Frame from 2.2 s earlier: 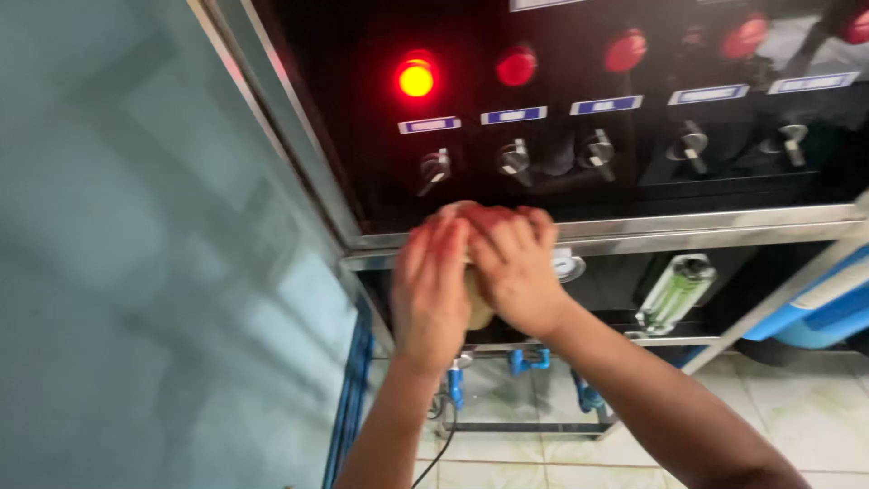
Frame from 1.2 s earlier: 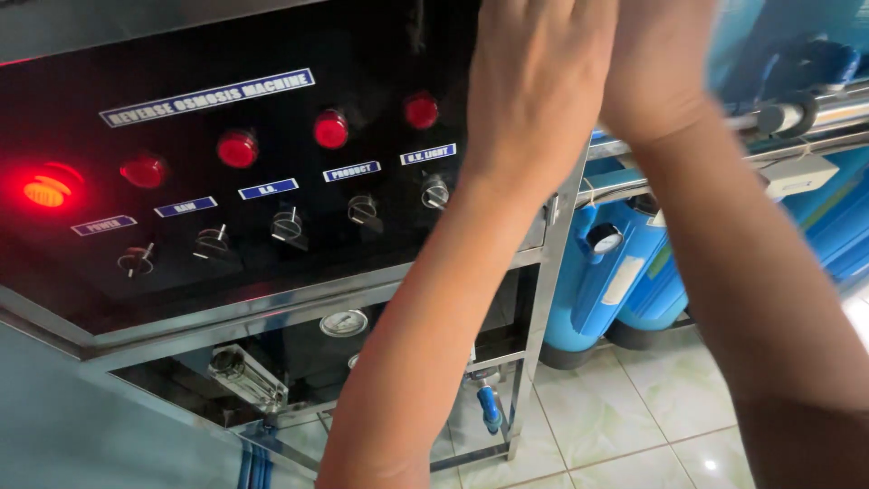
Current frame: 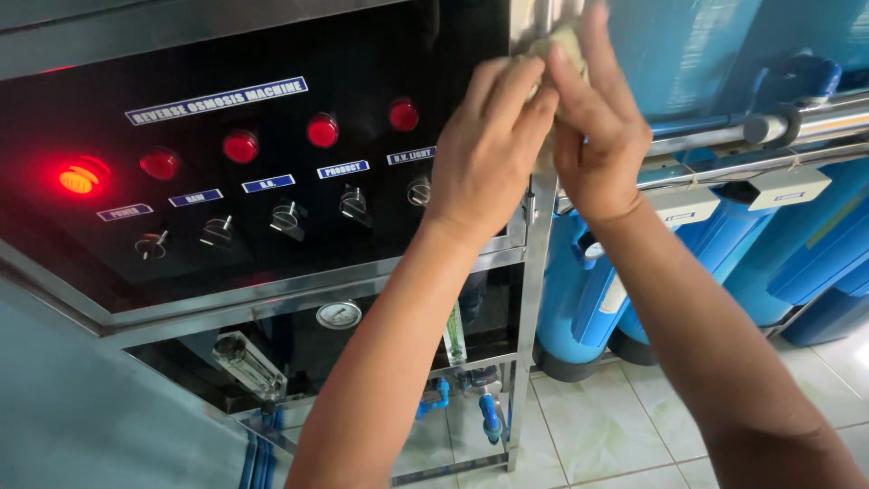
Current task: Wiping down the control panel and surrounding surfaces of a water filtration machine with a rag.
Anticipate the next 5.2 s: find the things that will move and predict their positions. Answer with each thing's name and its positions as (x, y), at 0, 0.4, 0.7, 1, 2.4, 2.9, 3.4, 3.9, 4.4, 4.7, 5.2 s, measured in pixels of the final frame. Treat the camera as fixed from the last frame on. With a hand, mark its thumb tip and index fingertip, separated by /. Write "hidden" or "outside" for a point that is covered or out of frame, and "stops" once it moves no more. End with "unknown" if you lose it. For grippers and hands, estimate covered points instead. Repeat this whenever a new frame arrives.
pale yellow rag: (559, 61) (548, 182) (540, 250) (536, 311) (666, 189) (725, 164) (645, 188) (690, 175) (662, 198) (675, 204) (612, 209)
left hand: (537, 126)/(553, 90) (530, 233)/(552, 200) (539, 292)/(551, 270) (533, 341)/(536, 328) (651, 206)/(662, 187) (708, 199)/(720, 181) (631, 213)/(643, 184) (678, 196)/(689, 182) (648, 202)/(658, 180) (647, 209)/(660, 189) (577, 184)/(555, 157)
right hand: (567, 97)/(552, 59) (556, 219)/(553, 184) (548, 283)/(555, 253) (544, 344)/(541, 315) (668, 187)/(661, 156) (732, 182)/(714, 155) (653, 196)/(635, 165) (695, 189)/(685, 158) (675, 198)/(660, 174) (677, 200)/(664, 174) (564, 170)/(551, 157)

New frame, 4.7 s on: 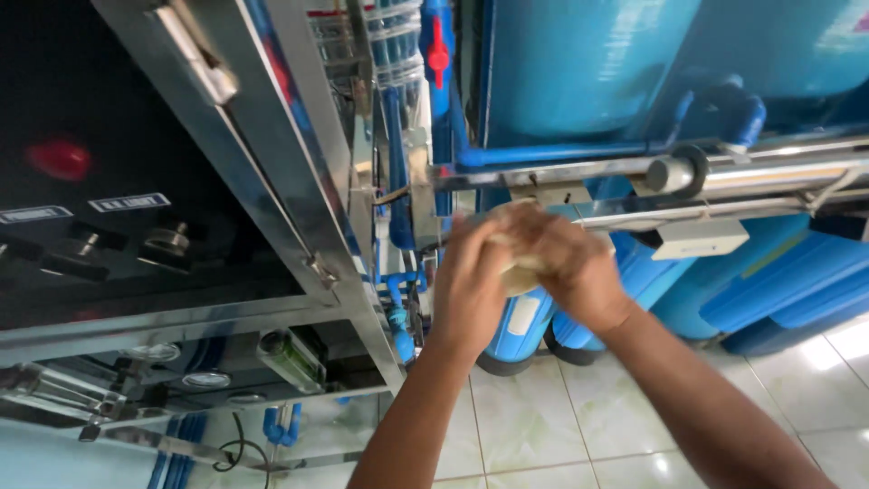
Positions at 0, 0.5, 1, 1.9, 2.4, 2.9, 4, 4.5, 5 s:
pale yellow rag: (517, 265) (462, 253) (477, 247) (570, 184) (515, 175) (619, 223) (550, 230) (481, 259) (525, 243)
left hand: (491, 264)/(502, 246) (427, 218)/(403, 182) (461, 259)/(455, 211) (565, 170)/(552, 138) (526, 192)/(511, 166) (605, 241)/(617, 212) (531, 237)/(533, 215) (466, 251)/(469, 229) (509, 238)/(517, 199)
right hand: (524, 258)/(504, 229) (412, 199)/(396, 182) (478, 222)/(453, 202) (559, 145)/(554, 141) (511, 155)/(509, 143) (629, 239)/(624, 220) (557, 242)/(543, 215) (490, 242)/(474, 220) (538, 235)/(522, 206)

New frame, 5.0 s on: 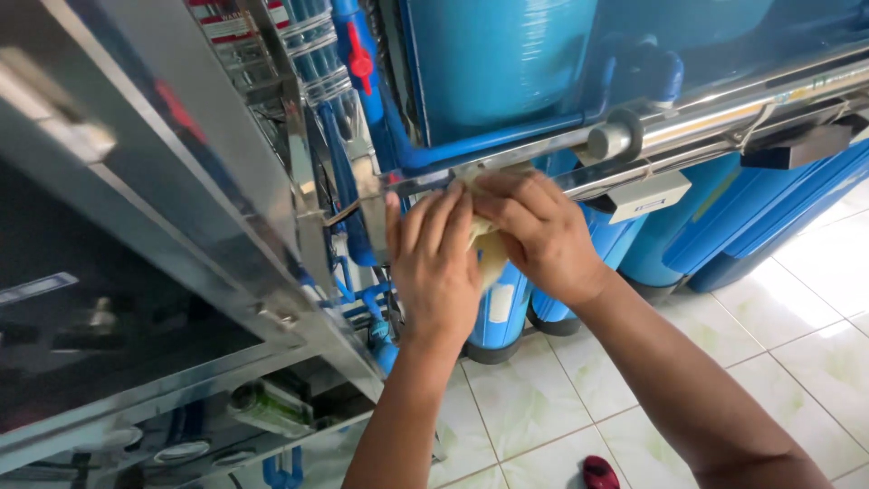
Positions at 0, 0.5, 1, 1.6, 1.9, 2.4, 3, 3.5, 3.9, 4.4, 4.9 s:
pale yellow rag: (485, 238) (646, 190) (744, 136) outside (838, 102) (756, 88) (852, 121) outside outside outside outside
left hand: (468, 236)/(468, 195) (632, 207)/(622, 172) (730, 142)/(728, 95) outside (831, 54)/(809, 52) (723, 28)/outside (839, 137)/(839, 114) outside outside outside outside
right hand: (496, 227)/(474, 202) (654, 204)/(643, 178) (756, 132)/(736, 111) outside (832, 59)/(838, 35) (770, 44)/outside (860, 117)/(860, 94) outside outside outside outside

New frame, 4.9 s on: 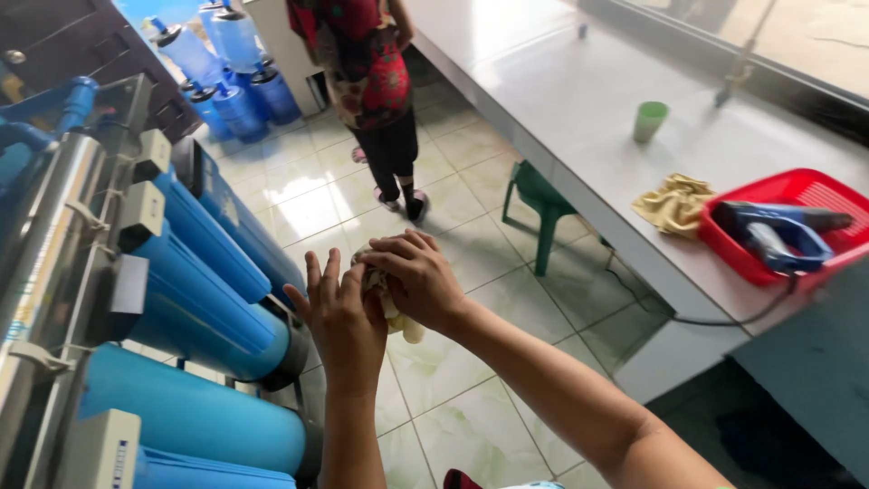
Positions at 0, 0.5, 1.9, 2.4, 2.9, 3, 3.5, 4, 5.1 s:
pale yellow rag: (388, 296) (552, 404) (650, 396) (707, 392) (724, 402) (726, 405) (739, 408) (746, 416) (729, 457)
left hand: (371, 286)/(363, 264) (530, 383)/(531, 357) (626, 372)/(615, 356) (681, 370)/(665, 354) (698, 381)/(683, 363) (701, 382)/(685, 364) (716, 387)/(699, 368) (720, 391)/(702, 372) (702, 436)/(680, 416)
right hand: (382, 275)/(362, 258) (552, 377)/(540, 358) (638, 378)/(628, 351) (695, 374)/(682, 347) (715, 385)/(700, 356) (716, 386)/(702, 357) (727, 391)/(712, 362) (733, 395)/(715, 366) (712, 434)/(692, 411)

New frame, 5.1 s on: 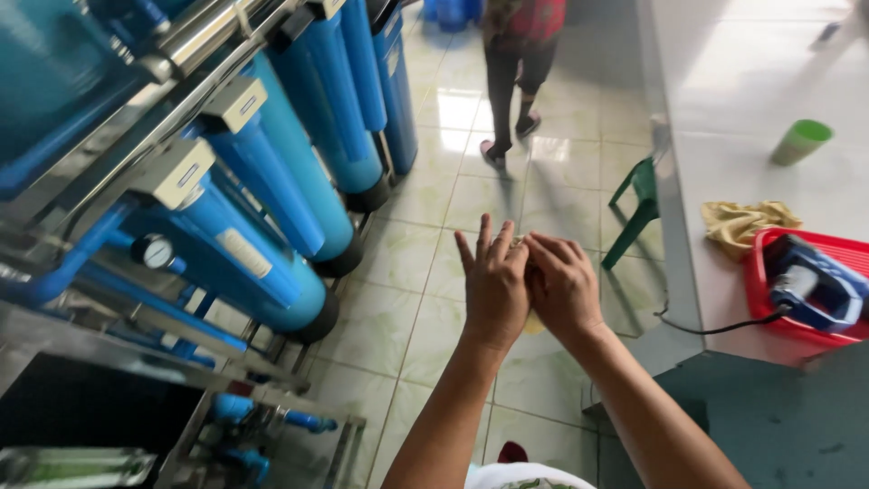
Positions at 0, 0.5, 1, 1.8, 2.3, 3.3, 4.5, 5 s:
pale yellow rag: (530, 283) (370, 313) (178, 374) outside (12, 293) (119, 364) (156, 373) (72, 349)
left hand: (521, 257)/(520, 243) (363, 292)/(357, 274) (209, 385)/(157, 367) outside (41, 327)/outside (30, 454)/(18, 434) (195, 385)/(157, 373) (122, 366)/(68, 364)
right hand: (530, 264)/(526, 238) (372, 293)/(354, 268) (194, 352)/(143, 345) outside (66, 312)/(51, 306) (143, 285)/(136, 287) (184, 380)/(159, 345) (101, 362)/(65, 308)

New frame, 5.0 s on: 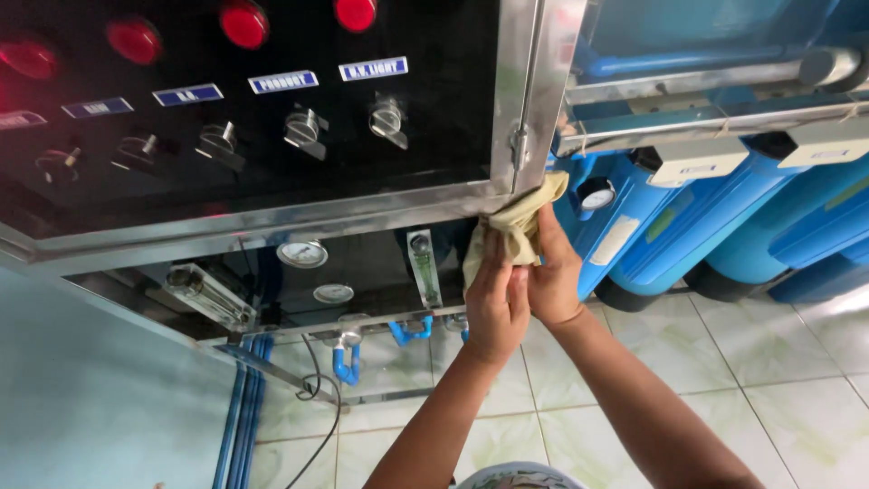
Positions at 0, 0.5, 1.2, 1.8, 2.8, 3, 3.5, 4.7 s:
pale yellow rag: (516, 224) (498, 284) (422, 187) (149, 240) (426, 221) (362, 242) (67, 253) (422, 167)
left hand: (521, 267)/(506, 232) (512, 316)/(500, 285) (417, 250)/(411, 215) (141, 287)/(92, 221) (424, 217)/(421, 173) (348, 228)/(339, 182) (52, 265)/(24, 214) (404, 215)/(403, 163)
right hand: (512, 244)/(544, 196) (516, 293)/(522, 267) (431, 232)/(422, 190) (155, 272)/(119, 241) (446, 227)/(422, 206) (379, 234)/(350, 210) (87, 274)/(50, 245) (428, 225)/(416, 192)

